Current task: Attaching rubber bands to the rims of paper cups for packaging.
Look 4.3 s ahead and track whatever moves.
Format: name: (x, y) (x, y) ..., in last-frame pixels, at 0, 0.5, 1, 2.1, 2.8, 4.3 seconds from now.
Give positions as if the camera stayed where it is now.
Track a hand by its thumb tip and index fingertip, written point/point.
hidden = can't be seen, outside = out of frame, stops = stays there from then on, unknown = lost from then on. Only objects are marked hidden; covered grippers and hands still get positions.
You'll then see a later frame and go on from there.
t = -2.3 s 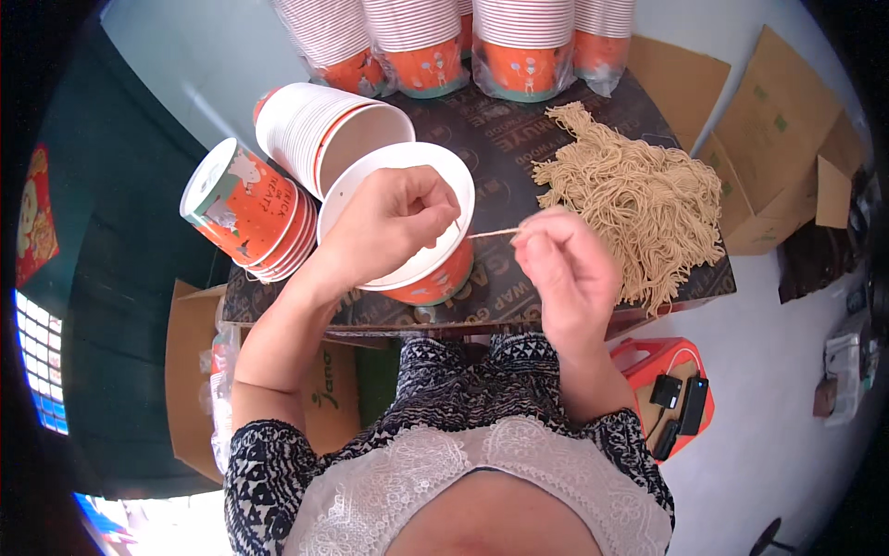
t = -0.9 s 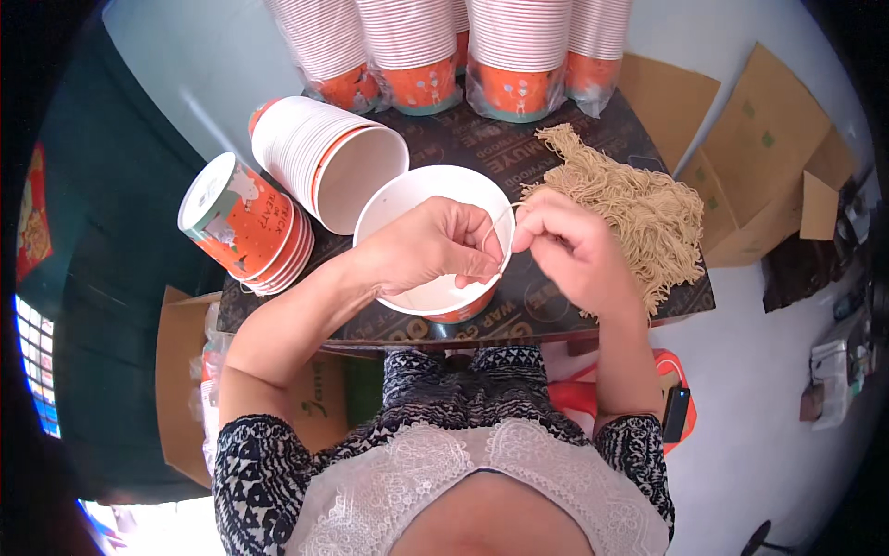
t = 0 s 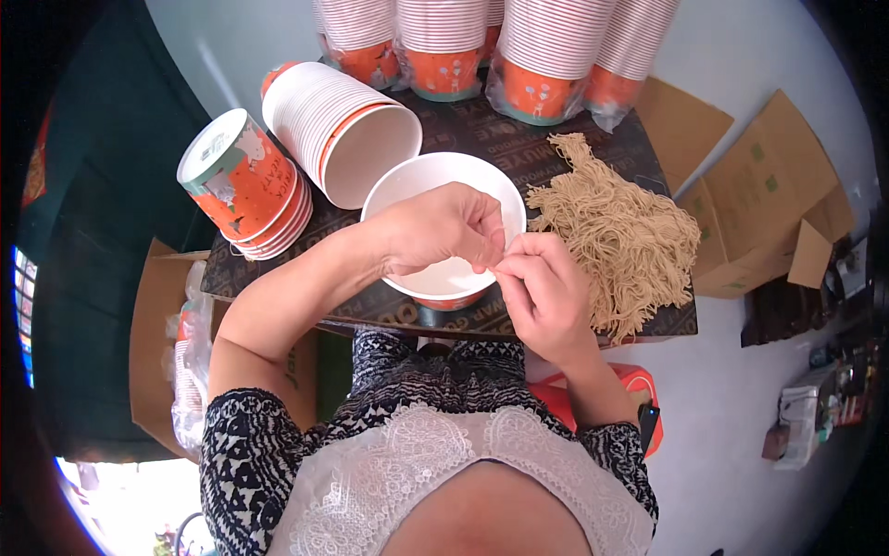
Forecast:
orange paper bucket with white interior: (443, 234) (443, 215) (446, 207) (456, 206) (464, 205) (469, 204)
tan twine string: (496, 261) (511, 236) (482, 250) (495, 259) stops
left hand: (493, 263)/(497, 255) (484, 263)/(496, 247) (467, 267)/(464, 255) (473, 248)/(471, 242) (484, 268)/(485, 259) (483, 273)/(486, 266)
right hand: (502, 271)/(509, 267) (511, 248)/(505, 231) (496, 251)/(481, 231) (499, 272)/(505, 268) (501, 263)/(505, 262) (501, 267)/(498, 265)

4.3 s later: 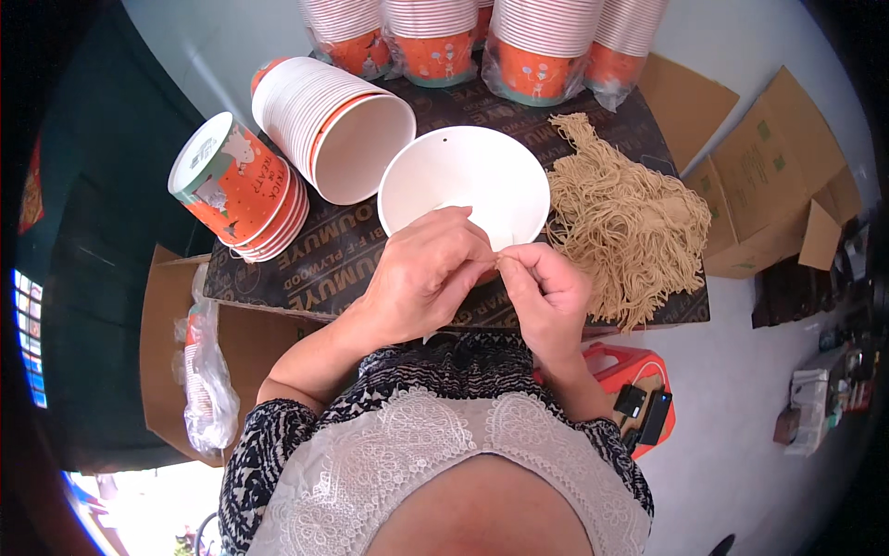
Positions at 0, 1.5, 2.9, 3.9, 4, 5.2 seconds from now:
orange paper bucket with white interior: (464, 195) (431, 198) (456, 211) (436, 211) (436, 212) (440, 219)
tan twine string: (497, 259) (535, 274) (489, 294) (499, 281) (508, 280) (490, 211)
left hand: (482, 267)/(484, 260) (493, 255)/(512, 216) (378, 248)/(387, 238) (386, 211)/(392, 199) (387, 210)/(393, 199) (429, 195)/(432, 169)
right hand: (501, 260)/(498, 258) (548, 366)/(539, 365) (487, 311)/(492, 309) (511, 310)/(524, 308) (525, 297)/(539, 297) (498, 233)/(492, 211)

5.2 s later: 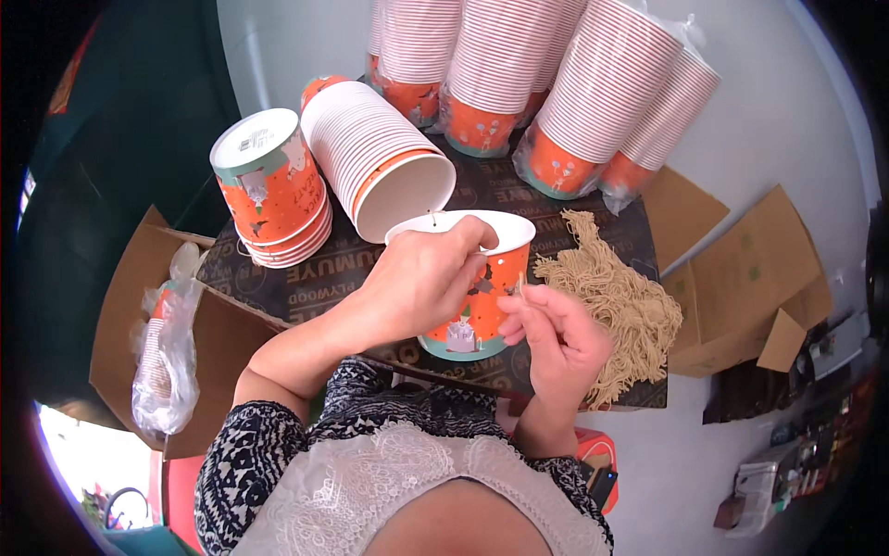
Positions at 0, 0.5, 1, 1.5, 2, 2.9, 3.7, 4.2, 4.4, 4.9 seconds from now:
orange paper bucket with white interior: (475, 282) (474, 284) (473, 284) (459, 251) (444, 256) (443, 262) stops
tan twine string: (522, 286) (517, 289) (511, 292) (499, 298) (498, 300) (496, 303) (510, 306) (510, 309) (509, 309) (519, 290)
left hand: (470, 260)/(481, 239) (477, 272)/(478, 257) (478, 279)/(477, 265) (477, 306)/(483, 292) (471, 300)/(499, 273) (485, 292)/(478, 301) (483, 302)/(479, 307) (477, 310)/(480, 314) (479, 314)/(480, 313) (482, 304)/(484, 309)
right hand: (524, 305)/(524, 287) (523, 307)/(529, 309) (518, 310)/(523, 313) (504, 301)/(510, 304) (500, 305)/(505, 306) (495, 310)/(497, 309) (520, 303)/(520, 296) (518, 308)/(518, 301) (518, 306)/(518, 300) (524, 288)/(523, 278)

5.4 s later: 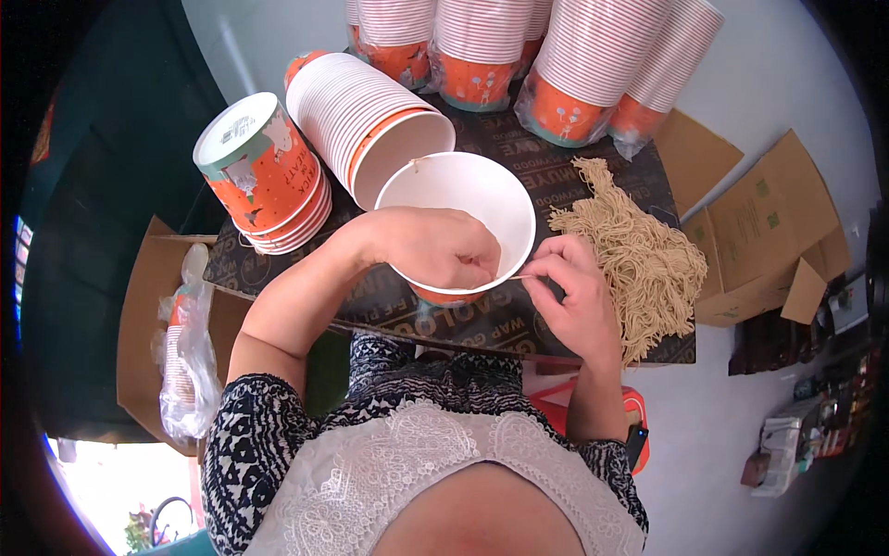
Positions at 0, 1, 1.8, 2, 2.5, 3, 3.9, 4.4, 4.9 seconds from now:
orange paper bucket with white interior: (454, 228) (456, 220) (465, 229) (467, 230) (480, 228) (485, 225) (489, 236) (488, 237) (490, 230)
tan twine string: (520, 277) (528, 219) (526, 231) (524, 202) (477, 193) (481, 197) (483, 196) (483, 198) (487, 208)
left hand: (479, 279)/(478, 280) (490, 269)/(470, 275) (517, 259)/(510, 263) (515, 275)/(513, 269) (526, 279)/(521, 277) (530, 267)/(523, 267) (523, 282)/(524, 273) (515, 294)/(514, 281) (494, 292)/(505, 287)
right hand: (528, 280)/(533, 273) (549, 207)/(525, 209) (564, 229)/(530, 237) (567, 219)/(535, 216) (550, 217)/(553, 162) (548, 271)/(554, 256) (537, 290)/(543, 287) (544, 278)/(546, 273) (530, 284)/(524, 268)

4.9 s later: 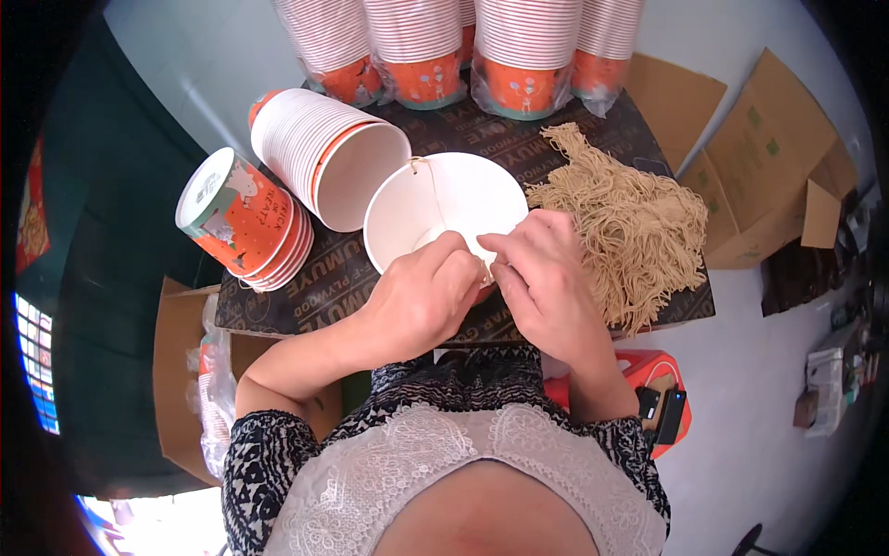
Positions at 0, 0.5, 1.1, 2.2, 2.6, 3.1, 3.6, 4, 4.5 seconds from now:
orange paper bucket with white interior: (446, 224) (447, 221) (441, 217) (449, 216) (446, 215) (447, 216) (449, 217) (460, 217) (440, 254)
tan twine string: (438, 203) (451, 211) (444, 200) (457, 203) (457, 202) (460, 204) (463, 206) (492, 205) (469, 253)
left hand: (467, 284)/(470, 278) (471, 282)/(465, 279) (460, 256)/(449, 256) (458, 278)/(459, 274) (464, 276)/(464, 273) (466, 271)/(463, 267) (466, 280)/(470, 276) (449, 276)/(444, 280) (364, 262)/(361, 265)
right hand: (500, 269)/(488, 254) (494, 271)/(492, 266) (499, 285)/(503, 285) (482, 269)/(489, 263) (484, 274)/(490, 268) (481, 280)/(485, 273) (487, 277)/(489, 278) (522, 262)/(526, 266) (469, 371)/(460, 361)

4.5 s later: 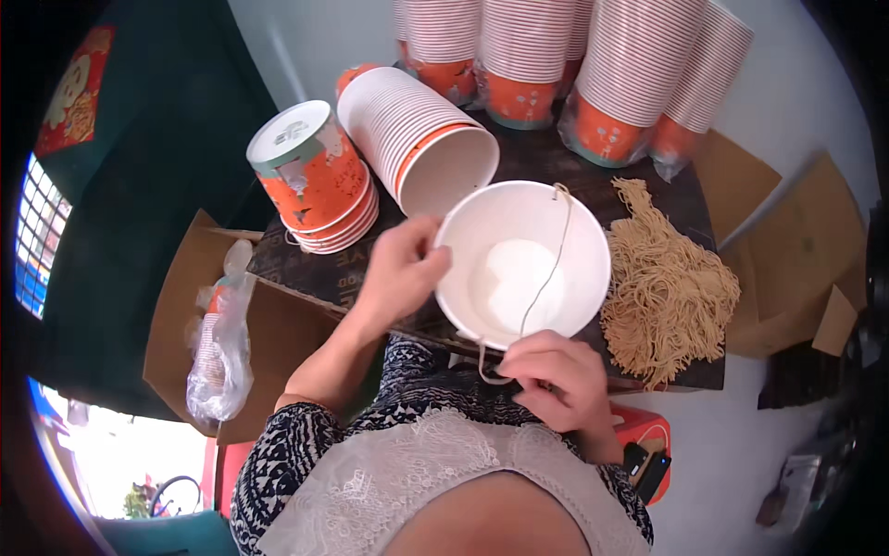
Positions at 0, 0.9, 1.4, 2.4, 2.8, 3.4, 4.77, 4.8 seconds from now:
orange paper bucket with white interior: (522, 267) (288, 135) (316, 156) stops
orange paper bucket with white interior: (446, 171) (446, 171) (462, 169) (491, 234) stops
left hand: (441, 252)/(435, 254) (367, 141)/(362, 127) (426, 172)/(422, 156) (414, 200)/(414, 195) (379, 210)/(379, 197) (401, 263)/(406, 264) (419, 284)/(422, 285) (419, 284)/(423, 286)
right hand: (517, 381)/(515, 369) (575, 319)/(556, 327) (570, 309)/(554, 316) (621, 299)/(622, 295) (617, 299)/(617, 296) (608, 297)/(611, 299) (593, 303)/(593, 298) (593, 302)/(593, 297)

